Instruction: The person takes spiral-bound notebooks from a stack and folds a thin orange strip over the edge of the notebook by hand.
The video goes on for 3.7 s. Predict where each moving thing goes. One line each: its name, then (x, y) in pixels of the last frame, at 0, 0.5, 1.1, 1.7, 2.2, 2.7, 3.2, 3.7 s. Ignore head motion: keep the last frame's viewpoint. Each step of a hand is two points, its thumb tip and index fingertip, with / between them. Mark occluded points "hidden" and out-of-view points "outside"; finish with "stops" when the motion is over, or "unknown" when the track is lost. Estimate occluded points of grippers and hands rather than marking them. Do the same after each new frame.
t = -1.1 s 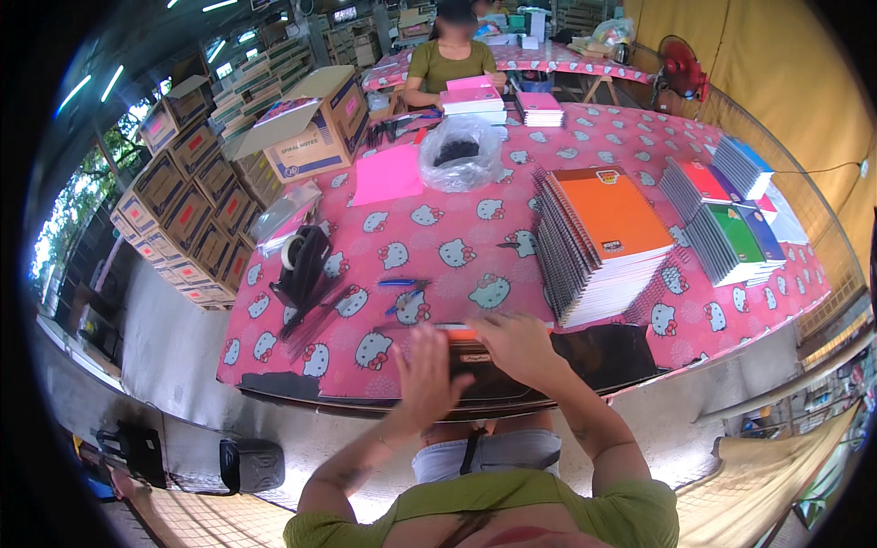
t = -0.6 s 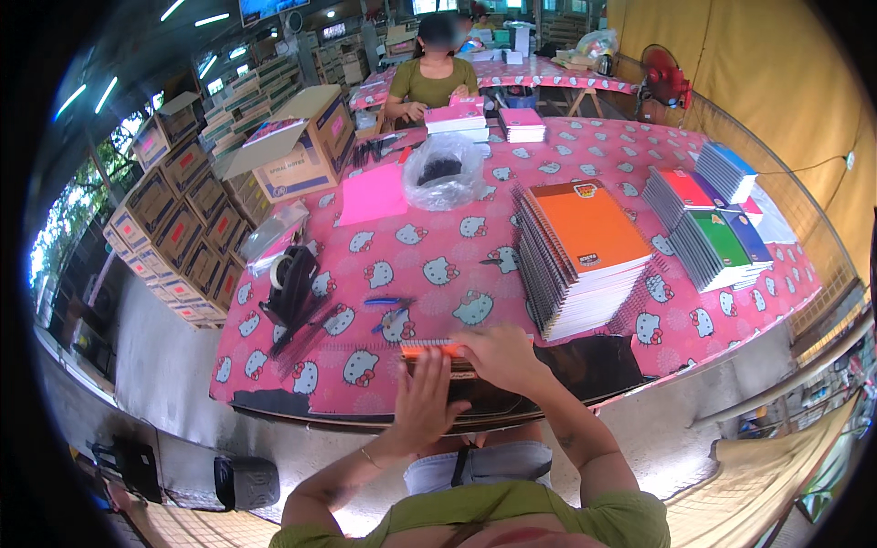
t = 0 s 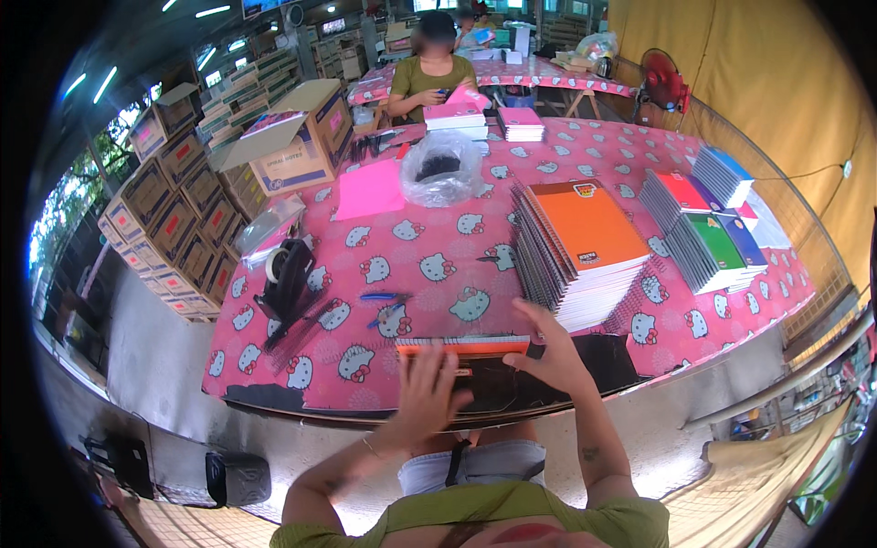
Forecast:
orange spiral-bound notebook: (462, 349) (447, 348) (437, 348) (432, 347) (430, 346) (427, 351) (457, 291) (581, 216)
left hand: (467, 394)/(450, 355) (471, 378)/(445, 329) (484, 357)/(449, 308) (494, 364)/(464, 312) (496, 366)/(468, 316) (474, 346)/(472, 337) (433, 287)/(444, 265) (540, 240)/(565, 231)
right hand: (497, 352)/(501, 310) (475, 349)/(475, 341) (475, 355)/(470, 346) (471, 355)/(468, 347) (471, 358)/(467, 346) (496, 341)/(492, 338) (573, 302)/(587, 277) (642, 252)/(641, 234)

